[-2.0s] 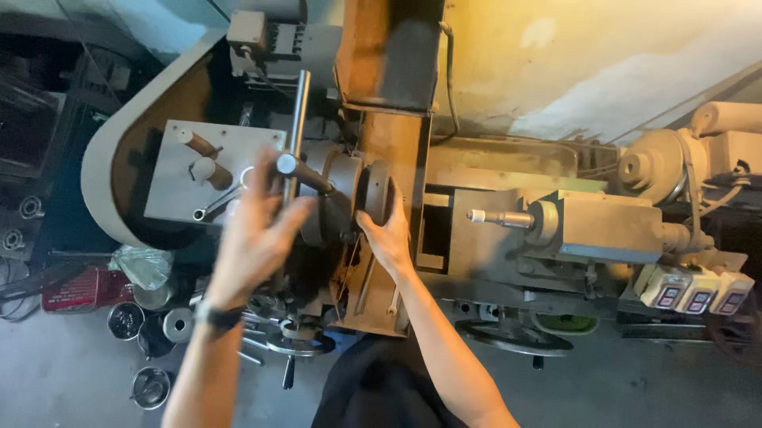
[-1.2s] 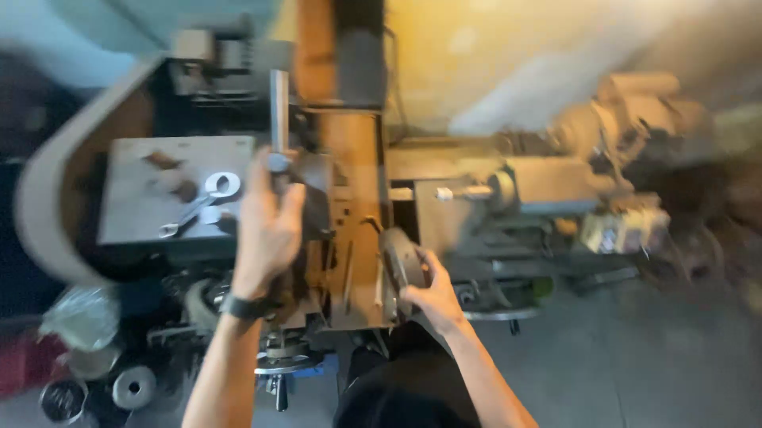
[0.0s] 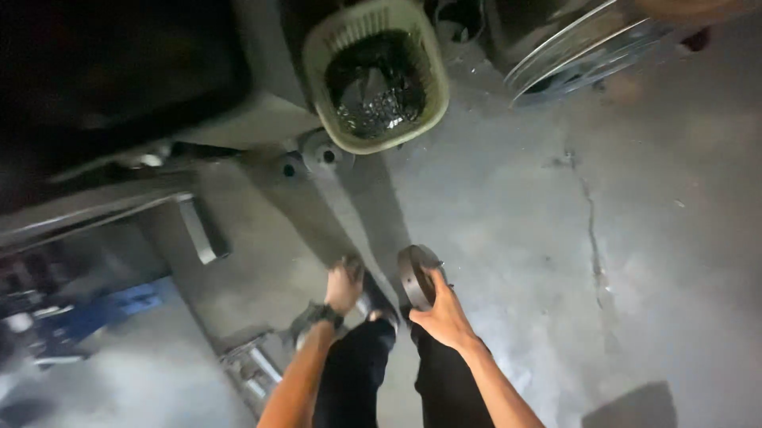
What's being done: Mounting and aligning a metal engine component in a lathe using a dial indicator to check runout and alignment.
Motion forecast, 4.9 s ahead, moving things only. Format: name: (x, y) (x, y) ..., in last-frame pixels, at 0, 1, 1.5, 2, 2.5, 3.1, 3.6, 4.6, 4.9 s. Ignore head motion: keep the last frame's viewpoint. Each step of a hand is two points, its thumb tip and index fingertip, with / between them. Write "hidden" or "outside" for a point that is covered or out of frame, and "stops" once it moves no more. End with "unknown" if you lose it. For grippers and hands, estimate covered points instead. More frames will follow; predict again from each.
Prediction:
smaller round metal fixture disc: (418, 276) (345, 163) (325, 157) (325, 157) (325, 157) (325, 157) (325, 157) hidden hidden
large thick metal fixture disc: (326, 153) (295, 239) (255, 323) hidden hidden hidden hidden hidden hidden
left hand: (359, 275)/(360, 266) (271, 250)/(273, 244) (213, 341)/(235, 324) outside unknown
right hand: (412, 312)/(424, 266) (349, 193)/(336, 172) (329, 243)/(330, 218) unknown

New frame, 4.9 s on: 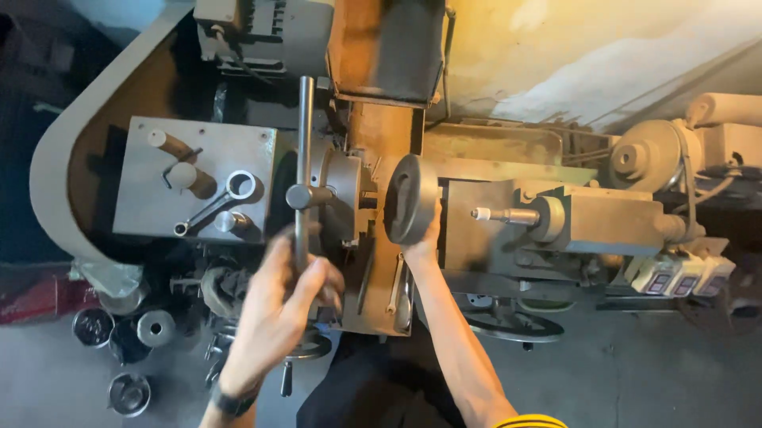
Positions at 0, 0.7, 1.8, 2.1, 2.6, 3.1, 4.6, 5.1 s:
large thick metal fixture disc: (411, 200) (388, 202) (382, 202) (385, 202) (384, 202) (383, 201) (373, 192) (378, 196)
T-handle chuck key: (300, 196) (298, 171) (301, 184) (307, 178) (312, 181) (309, 187) (305, 245) (300, 251)
left hand: (308, 255)/(297, 226) (311, 228)/(320, 211) (323, 217)/(314, 157) (328, 212)/(317, 157) (329, 212)/(327, 161) (328, 214)/(327, 163) (394, 220)/(432, 251) outside/(396, 400)
right hand: (442, 203)/(416, 184) (408, 195)/(387, 184) (404, 181)/(372, 175) (410, 189)/(379, 189) (393, 217)/(391, 186) (402, 187)/(374, 195) (405, 208)/(403, 185) (389, 205)/(389, 183)

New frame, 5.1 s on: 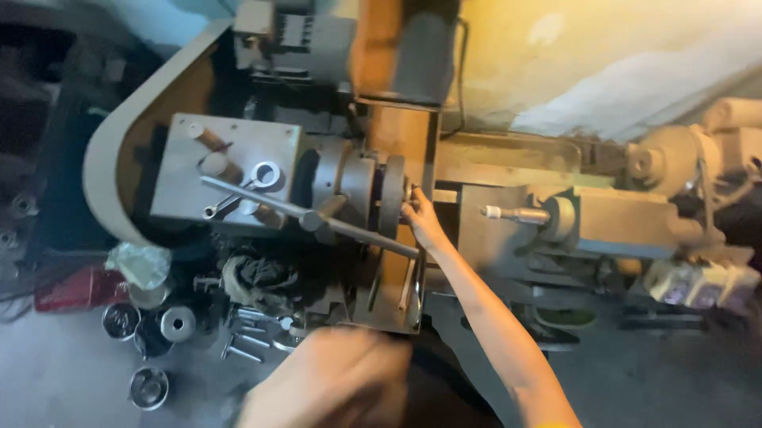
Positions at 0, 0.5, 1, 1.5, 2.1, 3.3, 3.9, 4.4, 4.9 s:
T-handle chuck key: (313, 220) (313, 215) (320, 225) (328, 200) (321, 218) (322, 217) (315, 220) (326, 153) (308, 159)
left hand: (375, 395)/(396, 362) (307, 214)/(286, 156) (353, 244)/(367, 283) (332, 258)/(324, 194) (312, 231)/(276, 256) (310, 216)/(320, 214) (298, 214)/(278, 172) (314, 173)/(259, 145) (301, 171)/(270, 136)
right hand: (402, 203)/(403, 183) (399, 203)/(399, 189) (401, 205)/(398, 180) (402, 202)/(401, 186) (399, 203)/(398, 184) (402, 203)/(402, 183) (353, 281)/(393, 227) (392, 194)/(376, 176) (330, 184)/(329, 149)

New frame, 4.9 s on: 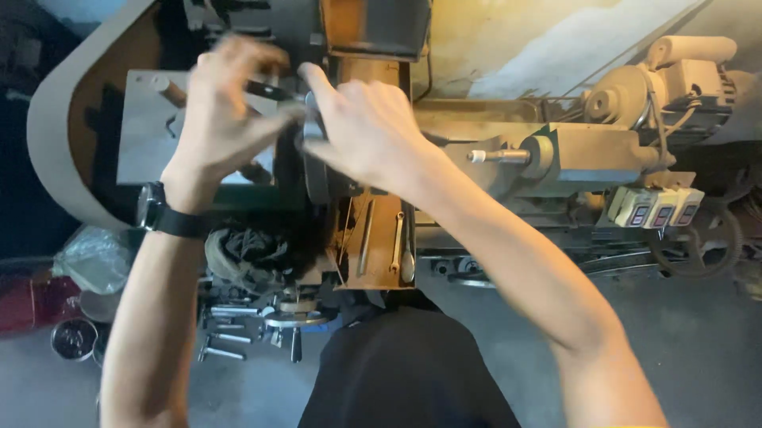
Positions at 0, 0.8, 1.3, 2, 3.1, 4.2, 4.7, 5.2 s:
T-handle chuck key: (304, 101) (376, 264) (362, 259) (361, 249) stops
grey cloth rag: (248, 254) (248, 254) (248, 254) (312, 283) (400, 230) (383, 210) (383, 202) (433, 273)
round lathe chuck: (324, 172) (324, 172) (324, 172) (324, 172) (313, 152) (320, 149) (329, 151) (329, 151)
left hand: (306, 104)/(267, 68) (309, 261)/(313, 259) (227, 280)/(191, 275) (178, 303)/(175, 293) (347, 72)/(330, 59) (333, 71)/(313, 70) (330, 223)/(305, 208) (392, 281)/(398, 264)
right hand: (329, 126)/(325, 88) (375, 275)/(372, 263) (364, 270)/(362, 250) (376, 257)/(360, 243) (410, 241)/(403, 227) (383, 219)/(390, 207) (382, 213)/(389, 196) (459, 257)/(439, 248)

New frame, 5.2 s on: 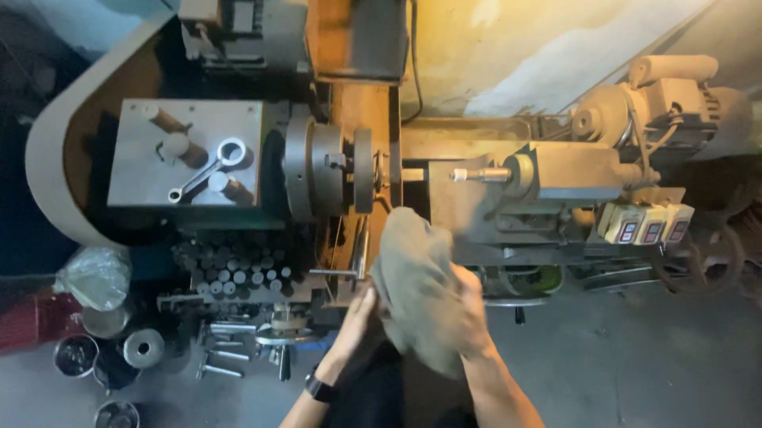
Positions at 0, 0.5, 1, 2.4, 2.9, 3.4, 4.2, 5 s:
grey cloth rag: (417, 285) (261, 333) (208, 265) hidden hidden hidden hidden (245, 255)
dial indicator on magnetic stand: hidden hidden (262, 329) (262, 329) (262, 329) (283, 321) (242, 340) outside
left hand: (380, 294)/(387, 277) (263, 334)/(241, 325) (238, 281)/(193, 277) (199, 418)/(197, 418) (272, 315)/(280, 318) (294, 302)/(300, 303) (233, 341)/(234, 339) outside
right hand: (440, 269)/(420, 261) (286, 421)/(277, 365) (316, 386)/(310, 369) (229, 410)/(230, 411) (280, 305)/(284, 304) (291, 293)/(289, 293) (272, 308)/(271, 309) outside

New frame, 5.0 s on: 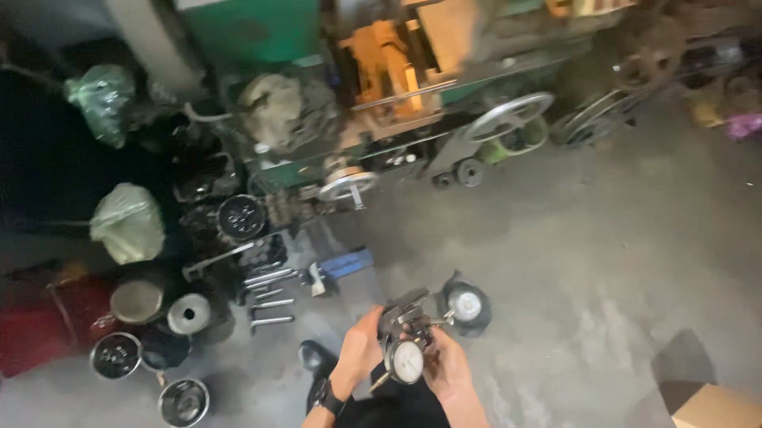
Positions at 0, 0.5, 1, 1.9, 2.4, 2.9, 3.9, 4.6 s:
dial indicator on magnetic stand: (406, 358) (549, 257) (522, 22) outside outside outside outside (427, 17)
left hand: (389, 337)/(381, 306) (508, 250)/(505, 237) (503, 64)/(505, 46) (440, 44)/(441, 34) (444, 43)/(445, 27) (447, 53)/(448, 39) (451, 48)/(445, 33) (441, 60)/(436, 50)
right hand: (431, 327)/(416, 320) (563, 252)/(548, 240) (544, 53)/(529, 48) (473, 2)/(461, 1) outside outside (458, 11)/(456, 7) (547, 78)/(542, 79)

